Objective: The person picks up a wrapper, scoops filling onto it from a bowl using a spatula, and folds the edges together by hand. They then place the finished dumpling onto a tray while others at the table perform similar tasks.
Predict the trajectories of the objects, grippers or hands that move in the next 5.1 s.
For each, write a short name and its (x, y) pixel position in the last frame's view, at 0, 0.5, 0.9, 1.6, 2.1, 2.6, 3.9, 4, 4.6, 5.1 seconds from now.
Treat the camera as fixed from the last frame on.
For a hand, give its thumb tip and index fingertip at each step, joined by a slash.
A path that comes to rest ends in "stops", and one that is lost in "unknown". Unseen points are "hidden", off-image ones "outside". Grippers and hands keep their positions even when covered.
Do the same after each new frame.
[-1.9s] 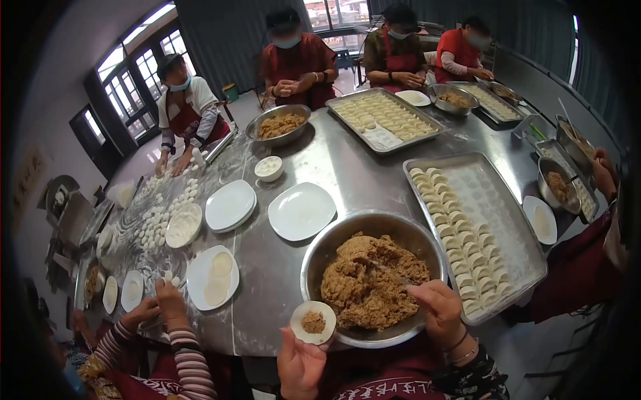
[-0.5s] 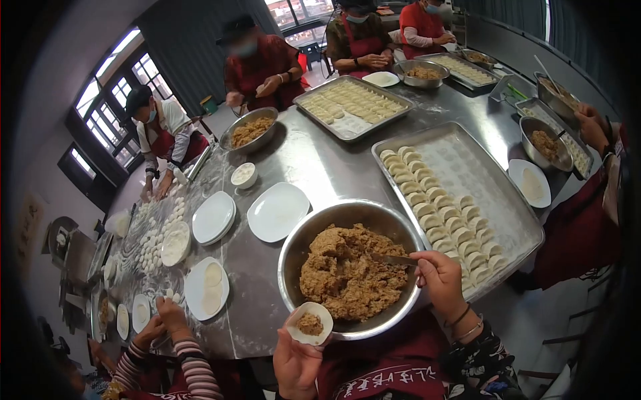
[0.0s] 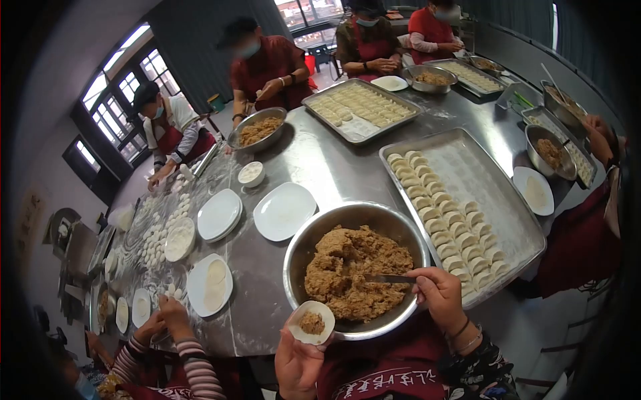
metal spatula: (393, 279) (368, 315) (371, 321) (408, 277) (412, 280) stops
dumpling wrapper with filling: (311, 322) (324, 319) (318, 319) (309, 320) (343, 326) (359, 337) (351, 335) (350, 335) (352, 338) (354, 339)
left hand: (279, 330)/(302, 312) (286, 326)/(316, 302) (280, 325)/(314, 303) (274, 325)/(302, 306) (302, 322)/(339, 307) (340, 340)/(363, 318) (351, 346)/(344, 326) (352, 347)/(345, 327) (360, 346)/(355, 326) (360, 344)/(357, 325)
right hand: (420, 281)/(411, 277) (406, 343)/(395, 339) (402, 350)/(394, 343) (447, 282)/(437, 280) (432, 287)/(435, 271) (374, 349)/(372, 346) (368, 339)/(369, 326) (367, 339)/(369, 327) (369, 337)/(373, 325) (374, 337)/(374, 331)

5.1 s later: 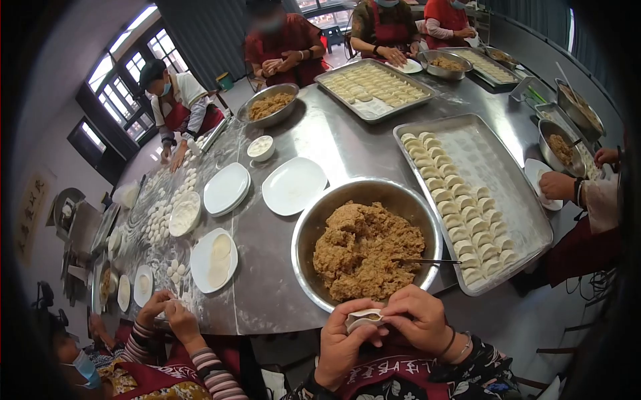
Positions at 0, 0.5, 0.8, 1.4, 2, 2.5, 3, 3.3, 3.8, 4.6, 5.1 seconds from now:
left hand: (371, 324)/(369, 304) (371, 326)/(374, 310) (370, 324)/(367, 302) (378, 329)/(374, 303) (375, 325)/(375, 303) (367, 318)/(361, 292) (370, 322)/(367, 297) (365, 317)/(358, 292) (373, 324)/(372, 301) (369, 327)/(367, 304) (363, 327)/(357, 297)
right hand: (386, 318)/(387, 310) (379, 323)/(385, 314) (381, 320)/(383, 312) (381, 318)/(385, 311) (379, 319)/(383, 312) (376, 317)/(380, 308) (374, 315)/(377, 306) (374, 318)/(376, 310) (372, 318)/(375, 309) (365, 321)/(368, 315) (362, 320)/(364, 313)

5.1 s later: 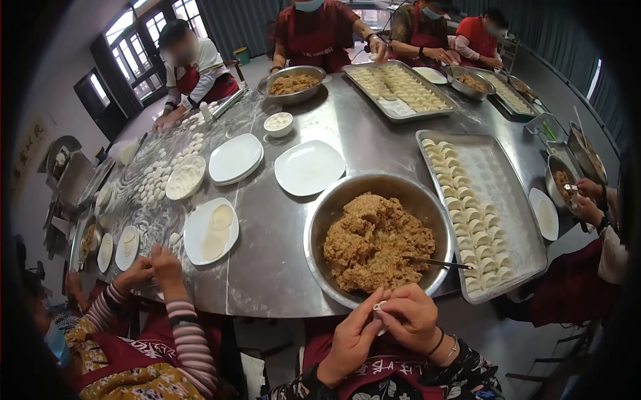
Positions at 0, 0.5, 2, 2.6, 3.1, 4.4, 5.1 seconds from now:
dumpling wrapper with filling: (381, 311) hidden (388, 313) (392, 315) (382, 319) hidden (415, 313)
left hand: (377, 319)/(375, 288) (382, 325)/(368, 289) (381, 326)/(382, 296) (364, 313)/(389, 293) (350, 311)/(387, 298) unknown
right hand: (380, 312)/(385, 305) (378, 328)/(371, 316) (395, 310)/(391, 301) (403, 311)/(394, 296) (389, 321)/(383, 302) (390, 339)/(387, 333) (412, 322)/(411, 293)

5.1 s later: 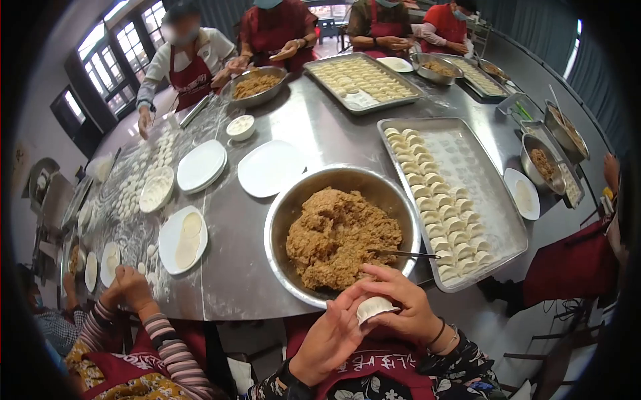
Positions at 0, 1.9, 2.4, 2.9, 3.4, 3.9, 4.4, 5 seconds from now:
dumpling wrapper with filling: (375, 309) hidden hidden (456, 183) stops

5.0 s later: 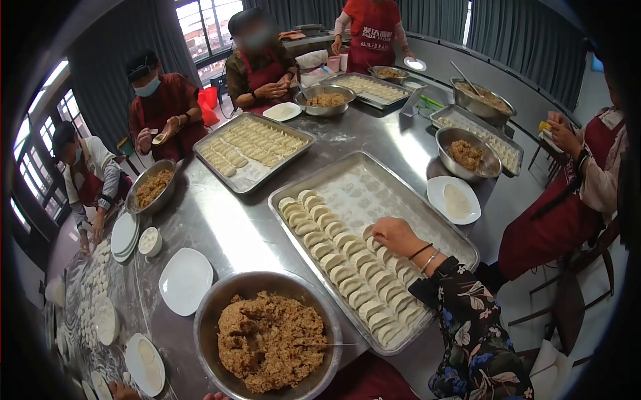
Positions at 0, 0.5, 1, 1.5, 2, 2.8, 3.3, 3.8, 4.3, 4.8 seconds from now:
round dumpling wrapper: (146, 352) (146, 352) (146, 352) (146, 352) (146, 352) (146, 352) (146, 352) (149, 352) (157, 362) (169, 375)
left hand: outside/(211, 395) outside/(211, 394) outside/(211, 394) outside/(215, 398) outside/(212, 398) outside/(218, 397) (146, 365)/(142, 362) (141, 349)/(136, 348) (174, 290)/(170, 285) (177, 377)/(172, 371)
right hand: (375, 237)/(377, 235) (382, 235)/(383, 234) (430, 322)/(432, 319) (351, 386)/(355, 383) (351, 373)/(345, 363) (348, 372)/(344, 357) (341, 378)/(336, 364) (355, 367)/(348, 359) (354, 370)/(344, 362) (348, 381)/(348, 369)

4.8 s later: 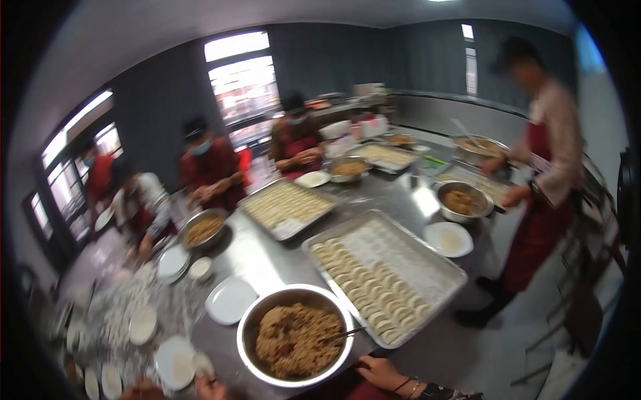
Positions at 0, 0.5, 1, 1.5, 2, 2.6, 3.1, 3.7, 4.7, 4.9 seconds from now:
metal spatula: (344, 334) (344, 334) (344, 334) (344, 334) (344, 334) (344, 334) (343, 333) (330, 338) (328, 327) (326, 331)
round dumpling wrapper: (203, 365) (305, 399) outside outside outside outside outside outside (254, 386) (254, 387)
left hand: (211, 367)/(207, 363) outside/(286, 382) outside/(315, 392) outside outside outside outside outside/(271, 398) (240, 390)/(245, 379) (240, 390)/(247, 379)
right hand: (357, 370)/(357, 361) (341, 390)/(332, 388) outside outside/(328, 398) outside outside (369, 340)/(372, 327) (330, 339)/(330, 334) (337, 329)/(332, 327) (337, 332)/(333, 330)

